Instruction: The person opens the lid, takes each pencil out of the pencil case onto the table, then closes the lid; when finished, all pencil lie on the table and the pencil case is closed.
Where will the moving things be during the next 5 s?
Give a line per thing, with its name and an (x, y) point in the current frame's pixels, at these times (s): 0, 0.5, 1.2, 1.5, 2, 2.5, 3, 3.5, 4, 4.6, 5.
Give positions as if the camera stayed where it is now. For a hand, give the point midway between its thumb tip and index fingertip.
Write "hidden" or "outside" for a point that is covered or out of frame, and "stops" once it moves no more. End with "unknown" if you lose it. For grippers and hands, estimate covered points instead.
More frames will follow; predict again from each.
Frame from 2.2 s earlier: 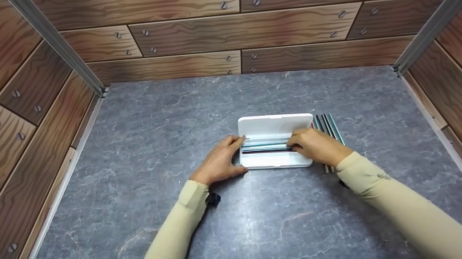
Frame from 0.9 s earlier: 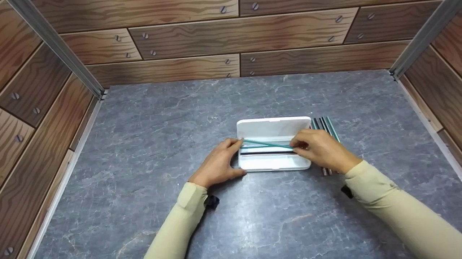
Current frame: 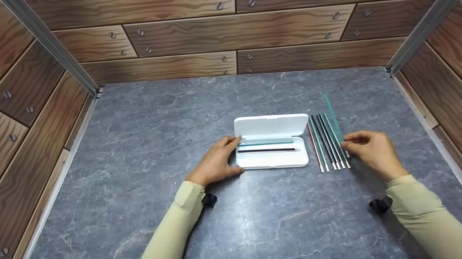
teal pencil: (336, 124) (343, 138) stops
black pencil: (269, 150) (269, 150) (269, 150) (269, 150) (269, 150) (268, 150) (268, 146) (279, 137) (329, 128) (347, 137) (345, 138)
right hand: (344, 145) (350, 152) (349, 146) (322, 139) (292, 150) (289, 152) (290, 151) (303, 148) (339, 144) (356, 153) (354, 153)

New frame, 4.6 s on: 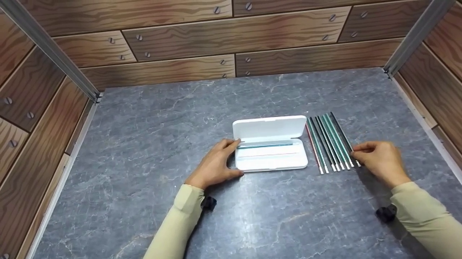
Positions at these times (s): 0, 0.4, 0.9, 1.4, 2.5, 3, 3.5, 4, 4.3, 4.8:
black pencil: (345, 139) (342, 139) (343, 139) (342, 139) (334, 137) stops
teal pencil: (268, 145) (268, 145) (268, 145) (268, 145) (268, 145) (266, 149) (266, 150) (268, 143) (288, 130) (343, 128)
right hand: (355, 154) (353, 155) (353, 155) (352, 155) (288, 149) (287, 152) (288, 152) (295, 150) (312, 144) (354, 144)

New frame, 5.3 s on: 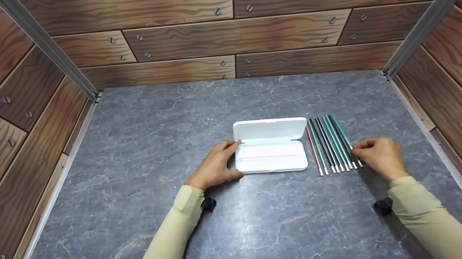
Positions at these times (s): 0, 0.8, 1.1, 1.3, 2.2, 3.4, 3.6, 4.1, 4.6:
red and white pencil: (268, 156) (268, 156) (268, 156) (268, 156) (267, 157) (269, 155) (271, 147) (315, 126) (353, 132)
right hand: (355, 153) (356, 153) (341, 142) (306, 150) (286, 158) (287, 158) (290, 153) (328, 140) (360, 144)

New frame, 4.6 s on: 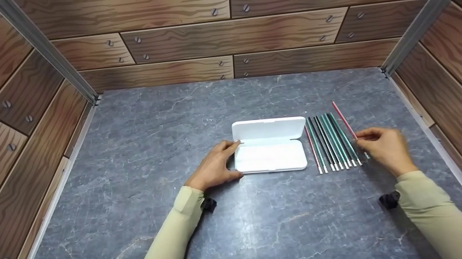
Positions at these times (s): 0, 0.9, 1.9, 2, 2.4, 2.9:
white pencil case with hinged lid: (269, 144) (269, 144) (270, 145) (270, 146) (269, 150) (270, 155)
left hand: (248, 159) (248, 159) (247, 160) (247, 160) (245, 163) (243, 147)
right hand: (359, 142) (358, 147) (303, 120) (304, 121) (306, 134) (305, 156)

